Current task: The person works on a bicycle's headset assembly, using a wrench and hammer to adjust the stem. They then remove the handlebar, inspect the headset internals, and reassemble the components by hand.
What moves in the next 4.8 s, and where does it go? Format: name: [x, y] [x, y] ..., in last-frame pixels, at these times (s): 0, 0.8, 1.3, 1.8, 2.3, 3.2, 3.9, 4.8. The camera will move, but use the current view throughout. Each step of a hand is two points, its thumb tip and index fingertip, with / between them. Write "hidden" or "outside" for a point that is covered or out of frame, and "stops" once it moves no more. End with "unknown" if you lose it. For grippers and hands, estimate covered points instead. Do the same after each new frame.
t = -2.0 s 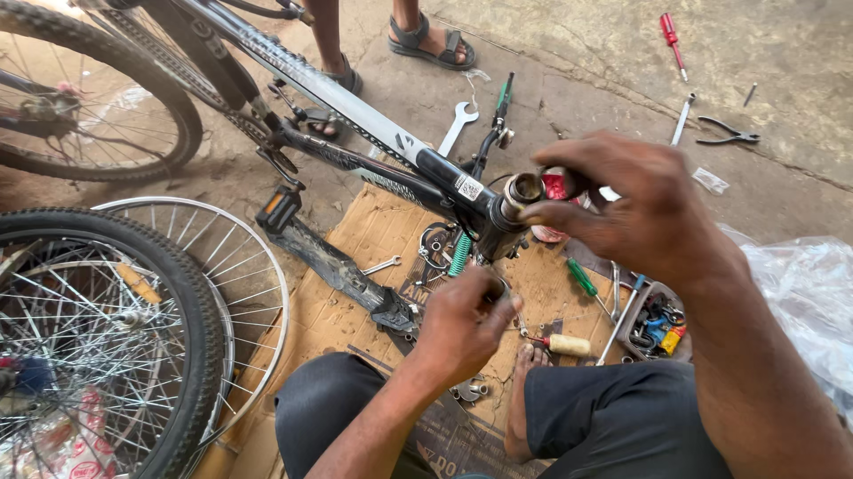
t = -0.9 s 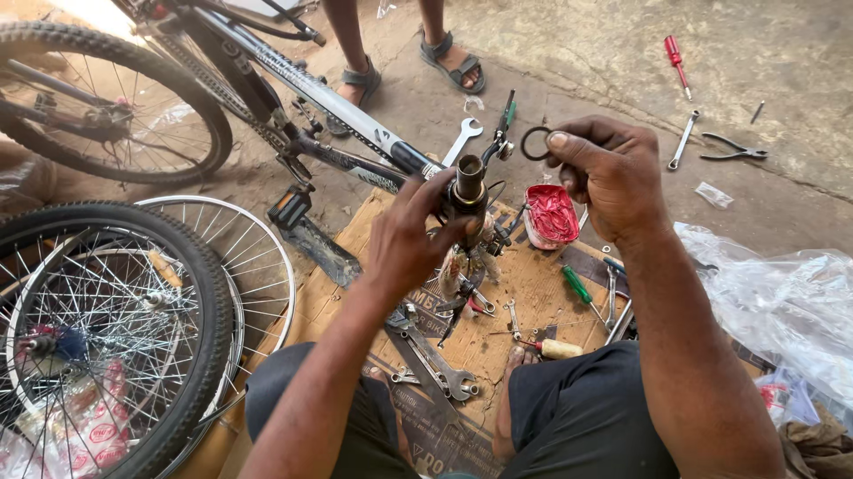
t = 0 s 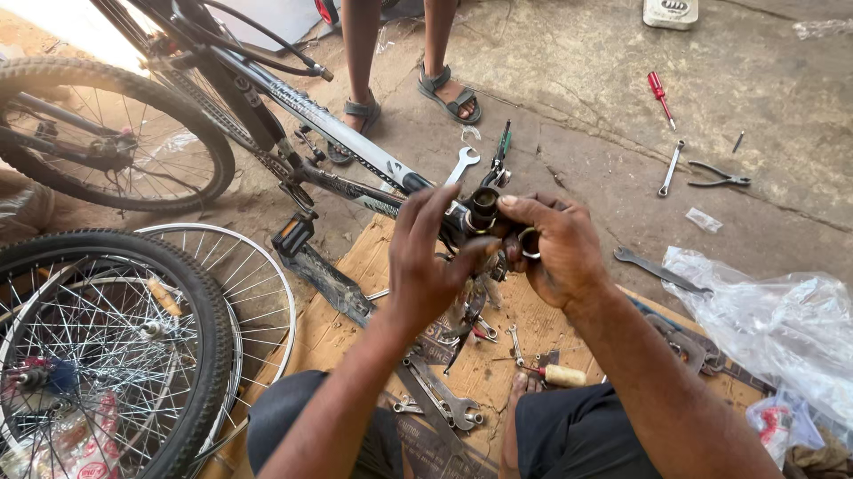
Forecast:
silver headset locknut: [530, 242] [526, 235] [527, 235] [517, 239] [553, 192] [443, 137] hidden hidden
left hand: [489, 245]/[454, 201] [489, 219]/[478, 167] [487, 214]/[483, 167] [481, 215]/[478, 177] [483, 215]/[477, 181] [440, 218]/[420, 167] [441, 214]/[425, 179] [444, 209]/[440, 186]
right hand: [511, 202]/[508, 209] [524, 196]/[505, 210] [515, 199]/[505, 210] [501, 204]/[494, 213] [540, 134]/[532, 156] [417, 77]/[406, 104] [428, 29]/[421, 55] [423, 99]/[415, 100]

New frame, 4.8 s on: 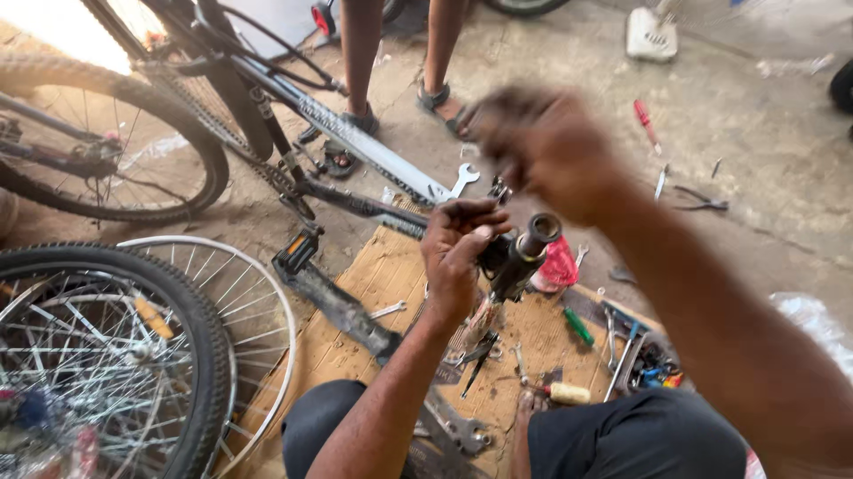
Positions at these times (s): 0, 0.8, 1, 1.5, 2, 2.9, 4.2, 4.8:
large double open-ended wrench: [450, 420] [450, 420] [450, 420] [450, 420] [450, 420] [450, 420] [415, 267] [414, 262]
long flat metal file: [440, 439] [440, 439] [440, 439] [440, 439] [440, 439] [432, 426] [433, 416] [486, 405]
silver headset locknut: hidden hidden [637, 250] hidden hidden [485, 412] stops
left hand: [481, 231]/[477, 208] [486, 225]/[487, 212] [524, 236]/[530, 209] [569, 218]/[550, 221] [555, 258]/[532, 225] [475, 264]/[462, 263] [424, 264]/[407, 265] [421, 253]/[412, 251]
right hand: [482, 125]/[470, 125] [490, 147]/[480, 149] [630, 188]/[623, 182] [538, 309]/[538, 301] [478, 409]/[478, 404] [445, 437]/[444, 428] [446, 445]/[446, 423] [487, 474]/[485, 458]

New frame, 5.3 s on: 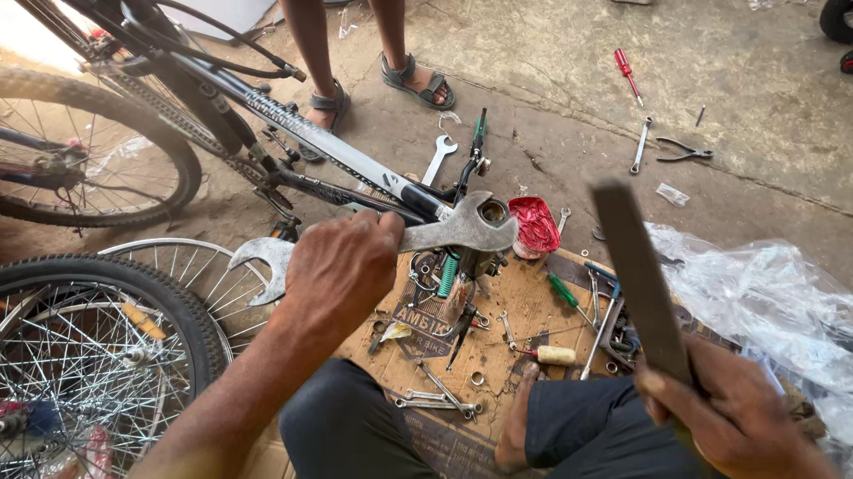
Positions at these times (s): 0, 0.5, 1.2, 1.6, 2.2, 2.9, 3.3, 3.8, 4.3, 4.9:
long flat metal file: [646, 299] [517, 262] [499, 274] [464, 316] [505, 244] [499, 315] [496, 342] [484, 380] hidden [738, 423]
left hand: [388, 236]/[372, 247] [388, 234]/[374, 238] [386, 235]/[372, 248] [387, 239]/[376, 247] [387, 244]/[377, 258] [391, 245]/[382, 253] [395, 245]/[389, 254] [393, 245]/[387, 255] [399, 236]/[388, 257] [376, 247]/[379, 249]
right hand: [652, 388]/[637, 338] [556, 292]/[516, 206] [557, 291]/[518, 214] [548, 293]/[502, 220] [565, 279]/[531, 201] [545, 283]/[504, 208] [570, 284]/[513, 218] [564, 291]/[505, 233] [553, 285]/[514, 225] [584, 284]/[608, 220]

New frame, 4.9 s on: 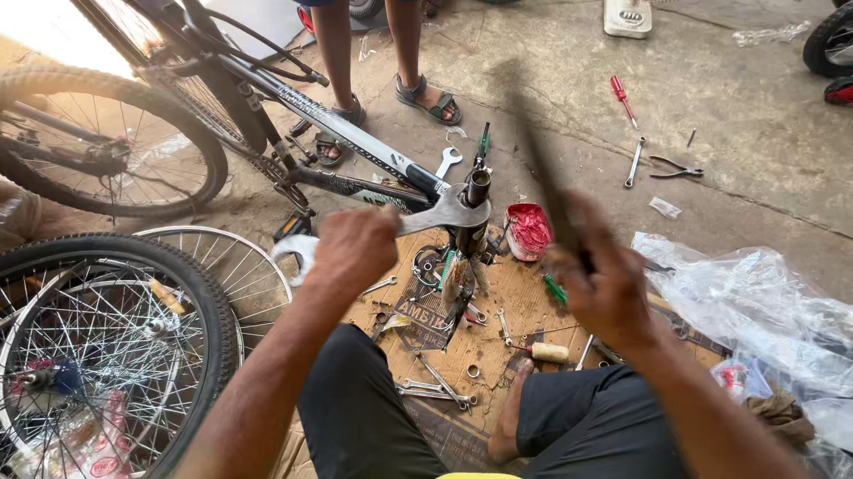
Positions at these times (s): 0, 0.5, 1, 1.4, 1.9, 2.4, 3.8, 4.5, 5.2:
large double open-ended wrench: [389, 228] [378, 296] [366, 302] [356, 307] stops
long flat metal file: [549, 180] [512, 356] [524, 335] [517, 199] [491, 201] [556, 237] [499, 351] stops
silver headset locknut: [473, 371] [473, 371] [473, 371] [473, 371] [473, 371] [473, 371] [537, 265] [462, 168] [460, 176]
left hand: [379, 230]/[382, 233] [378, 302]/[382, 303] [390, 323]/[389, 327] [426, 260]/[422, 261] [461, 218]/[456, 205] [479, 218]/[455, 179] [417, 191]/[417, 184] [492, 210]/[473, 180] [491, 210]/[476, 186]
right hand: [551, 249]/[567, 192] [511, 341]/[513, 338] [518, 327]/[524, 318] [548, 250]/[543, 216] [548, 233]/[520, 207] [535, 281]/[539, 275] [543, 275]/[546, 277] [500, 193]/[472, 175] [500, 198]/[467, 182]

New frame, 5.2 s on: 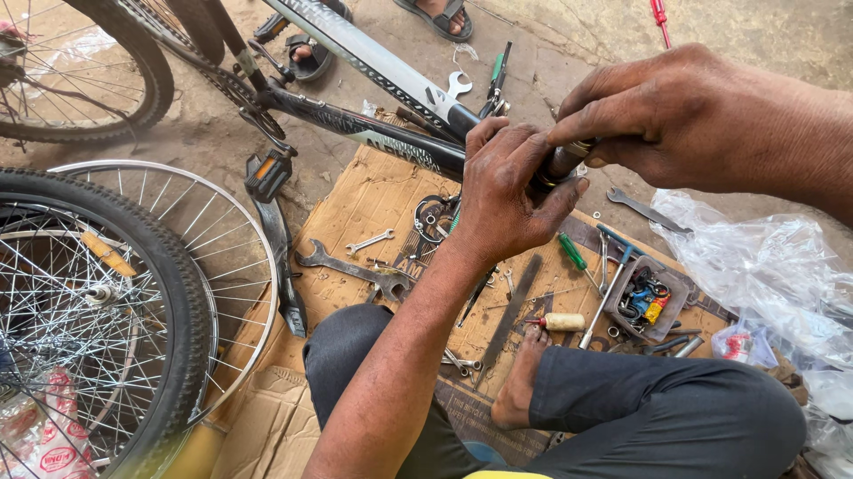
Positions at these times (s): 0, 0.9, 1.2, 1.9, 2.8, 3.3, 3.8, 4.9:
silver headset locknut: [581, 144] [578, 139] [584, 150] hidden [612, 159] [622, 139] [614, 144] [597, 158]
left hand: [578, 182]/[562, 145] [578, 185]/[562, 149] [576, 192]/[556, 166] [567, 195]/[556, 163] [579, 194]/[569, 153] [571, 208]/[561, 158] [571, 212]/[572, 161] [566, 209]/[566, 151]
right hand: [595, 167]/[549, 139] [569, 152]/[549, 110] [566, 160]/[552, 126] [553, 172]/[534, 136] [561, 190]/[565, 148] [575, 177]/[577, 124] [565, 173]/[576, 125] [565, 182]/[579, 124]

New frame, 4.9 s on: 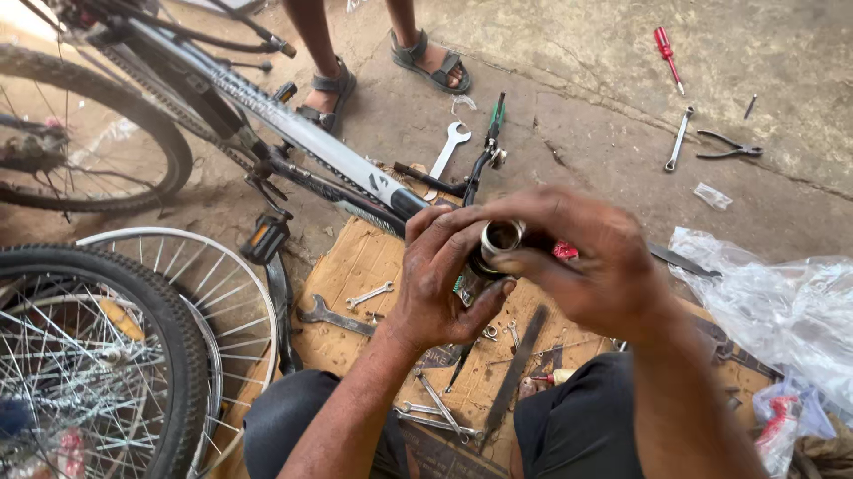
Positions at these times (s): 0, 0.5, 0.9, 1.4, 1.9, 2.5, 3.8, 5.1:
silver headset locknut: [501, 237] [501, 234] [504, 253] [510, 236] [518, 238] [520, 231] [520, 231] [498, 228]
left hand: [503, 278]/[494, 222] [503, 280]/[496, 223] [501, 281]/[491, 223] [505, 283]/[499, 226] [507, 284]/[500, 224] [517, 284]/[506, 223] [448, 184]/[433, 151] [376, 292]/[361, 244]
right hand: [481, 258]/[492, 200] [465, 258]/[470, 206] [499, 268]/[489, 225] [470, 255]/[486, 194] [490, 256]/[505, 195] [593, 204]/[571, 174] [551, 232]/[534, 195] [479, 245]/[485, 206]

